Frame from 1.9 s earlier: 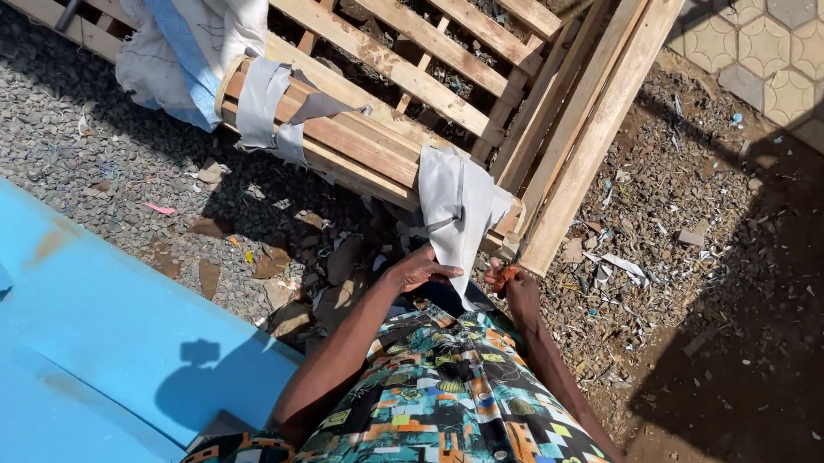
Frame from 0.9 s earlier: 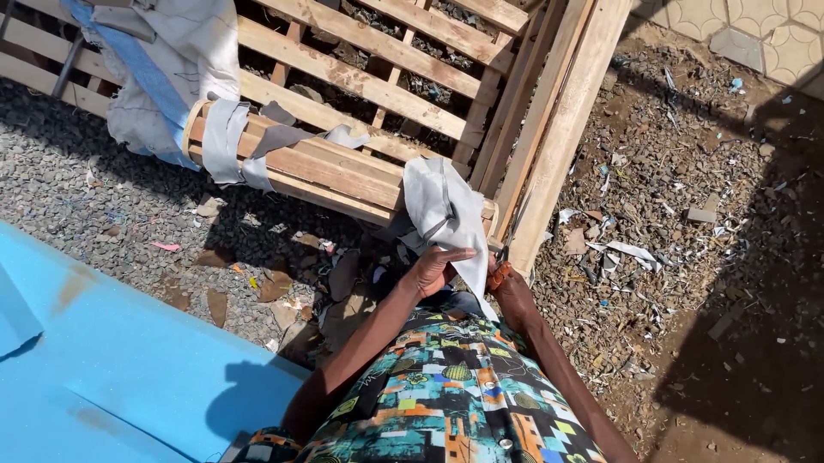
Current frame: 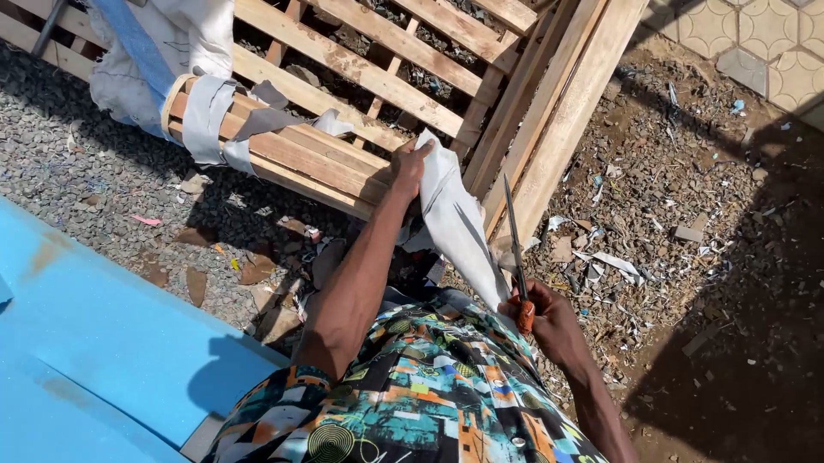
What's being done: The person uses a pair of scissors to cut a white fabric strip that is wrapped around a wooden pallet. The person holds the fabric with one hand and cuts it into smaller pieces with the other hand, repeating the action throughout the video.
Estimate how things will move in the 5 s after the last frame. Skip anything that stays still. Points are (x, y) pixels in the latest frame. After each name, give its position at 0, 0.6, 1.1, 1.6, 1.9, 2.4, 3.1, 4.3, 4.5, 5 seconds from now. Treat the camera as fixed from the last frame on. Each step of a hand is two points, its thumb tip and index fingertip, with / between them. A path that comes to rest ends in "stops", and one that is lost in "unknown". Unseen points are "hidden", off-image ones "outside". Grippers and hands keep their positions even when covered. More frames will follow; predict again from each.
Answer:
orange-handled scissors: (519, 268) (471, 259) (488, 253) (493, 272) (501, 341) (484, 382) (467, 344) (461, 372) (457, 363) (453, 323)
large white fabric piece with a seam: (457, 221) (392, 203) (399, 226) (411, 236) (408, 229) (416, 227) (420, 226) (418, 233) stops
left hand: (430, 141)/(422, 142) (345, 187)/(322, 195) (389, 256)/(392, 247) (435, 290)/(429, 280) (438, 297)/(427, 290) (440, 298)/(431, 293) (444, 303)/(437, 301) (441, 318)/(431, 308) stops
right hand: (504, 308)/(509, 303) (465, 297)/(459, 293) (465, 279)/(471, 280) (478, 296)/(484, 297) (488, 356)/(496, 380) (505, 392)/(489, 418) (471, 355)/(475, 382) (478, 360)/(454, 395) (471, 360)/(449, 389) (459, 341)/(460, 359)

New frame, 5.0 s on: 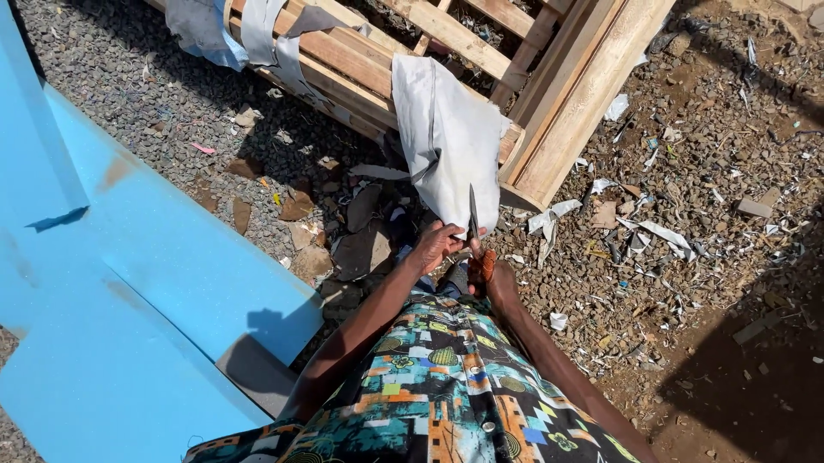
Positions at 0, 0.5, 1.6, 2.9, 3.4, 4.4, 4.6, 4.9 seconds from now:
orange-handled scissors: (476, 239) (476, 235) (476, 224) (487, 196) (482, 182) (492, 165) (486, 170) (492, 158)
large white fabric piece with a seam: (448, 141) (449, 143) (451, 154) (445, 175) (439, 176) (428, 181) (422, 189) (420, 189)
left hand: (465, 228)/(456, 222) (456, 242)/(454, 238) (452, 265)/(451, 250) (424, 296)/(420, 275) (403, 300)/(411, 293) (386, 314)/(394, 310) (364, 319)/(363, 325) (359, 328)/(329, 341)
right hand: (481, 256)/(481, 278) (482, 244)/(477, 265) (487, 226)/(481, 253) (490, 199)/(481, 220) (490, 184)/(474, 203) (494, 163)/(476, 191) (485, 167)/(477, 194) (498, 157)/(481, 186)

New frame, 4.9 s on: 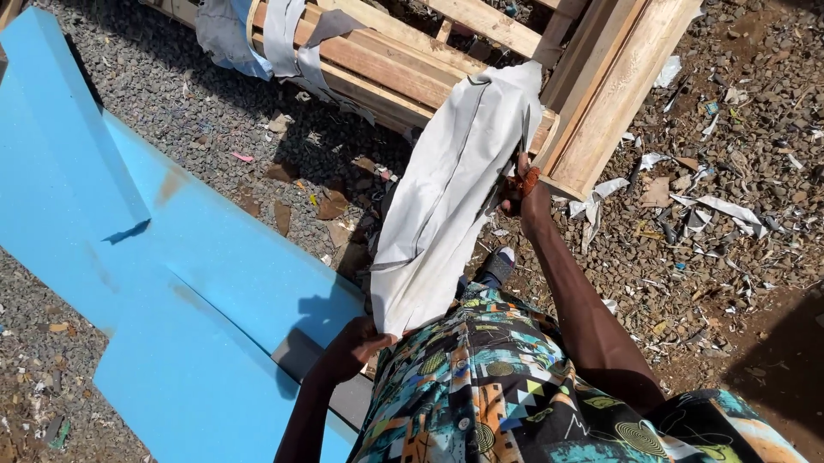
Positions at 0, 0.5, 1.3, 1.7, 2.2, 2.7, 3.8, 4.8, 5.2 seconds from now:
orange-handled scissors: (523, 159) (525, 156) (512, 144) (500, 121) (499, 104) (498, 90) (558, 37) (539, 96) (489, 123)
large white fabric piece with a seam: (449, 195) (441, 202) (426, 202) (408, 196) (401, 188) (416, 210) (476, 60) (441, 88) (457, 98)
left hand: (398, 338)/(370, 352) (372, 344)/(373, 352) (349, 347)/(359, 337) (322, 333)/(333, 325) (324, 321)/(337, 309) (367, 361)/(374, 352) (395, 80)/(397, 72) (456, 162)/(458, 181) (481, 181)/(484, 193)
right hand: (530, 158)/(513, 189) (521, 162)/(511, 190) (506, 149)/(504, 179) (496, 131)/(494, 153) (502, 124)/(499, 143) (497, 97)/(504, 123) (549, 34)/(551, 71) (526, 131)/(536, 147) (483, 159)/(487, 168)

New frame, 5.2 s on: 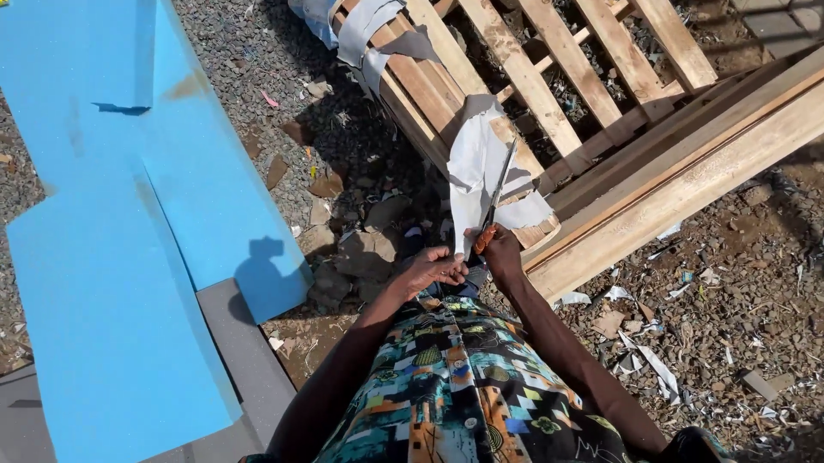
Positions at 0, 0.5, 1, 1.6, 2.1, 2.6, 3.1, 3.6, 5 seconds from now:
orange-handled scissors: (492, 210) (490, 237) (508, 229) (444, 248) (454, 259) (462, 255) (461, 243) (467, 244) (433, 357)
large white fabric piece with a seam: (476, 174) (482, 199) (467, 166) (434, 190) (439, 197) (427, 152) (425, 145) (421, 147) (438, 150)
left hand: (461, 255)/(458, 264) (485, 168)/(464, 139) (448, 73)/(445, 84) (425, 147)/(432, 119) (458, 107)/(468, 102) (397, 61)/(391, 69) (410, 169)/(401, 183) (406, 216)/(412, 214) (432, 251)/(432, 241)
right hand: (472, 238)/(471, 246) (478, 271)/(475, 264) (484, 249)/(485, 244) (420, 272)/(426, 271) (436, 280)/(435, 279) (442, 277)/(445, 273) (434, 266)/(440, 266) (443, 267)/(450, 267) (436, 359)/(425, 389)

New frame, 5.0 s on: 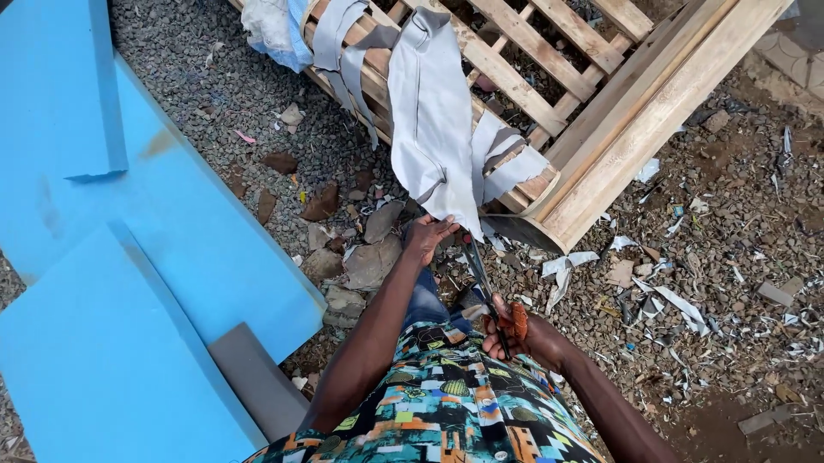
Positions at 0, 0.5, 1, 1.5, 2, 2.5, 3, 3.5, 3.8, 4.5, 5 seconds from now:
orange-handled scissors: (489, 296) (475, 254) (468, 256) (463, 249) (461, 251) (453, 244) (455, 233) (464, 234) (464, 238) (458, 237) (454, 226)
left hand: (450, 219)/(445, 213) (453, 225)/(449, 220) (451, 233)/(447, 227) (451, 239)/(447, 232) (445, 235)/(430, 230) (439, 207)/(439, 214) (446, 215)/(440, 214) (451, 212)/(450, 214) (453, 220)/(453, 220) (451, 229)/(441, 225) (443, 237)/(431, 237)
right hand: (494, 294)/(488, 332) (479, 256)/(473, 287) (468, 259)/(469, 292) (460, 250)/(464, 284) (451, 262)/(460, 283) (449, 252)/(457, 278) (455, 241)/(453, 269) (466, 240)/(456, 270) (466, 240)/(456, 271) (456, 238)/(458, 270) (449, 227)/(452, 260)

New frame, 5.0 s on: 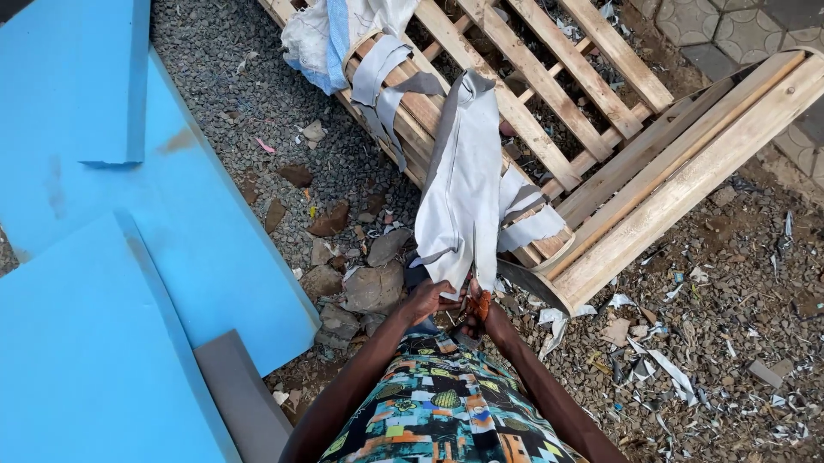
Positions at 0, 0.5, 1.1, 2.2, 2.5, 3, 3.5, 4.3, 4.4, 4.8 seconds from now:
orange-handled scissors: (475, 283) (479, 275) (484, 271) (491, 249) (503, 241) (499, 233) (500, 224) (497, 204) (500, 201) (509, 206)
large white fabric piece with a seam: (462, 184) (467, 193) (468, 200) (462, 226) (466, 231) (456, 236) (447, 241) (440, 234) (436, 229) (457, 195)
left hand: (458, 285)/(443, 279) (456, 297)/(449, 279) (449, 304)/(435, 301) (426, 328)/(420, 329) (428, 333)/(424, 330) (420, 345)/(426, 328) (387, 349)/(399, 329) (381, 342)/(363, 344) (371, 333)/(353, 335) (386, 232)/(377, 224)
right hand: (471, 283)/(468, 315) (478, 275)/(471, 306) (483, 276)/(478, 299) (492, 243)/(481, 270) (500, 242)/(484, 261) (500, 230)/(488, 252) (501, 230)/(493, 251) (503, 223)/(504, 234) (497, 211)/(497, 232) (502, 212)/(502, 240)

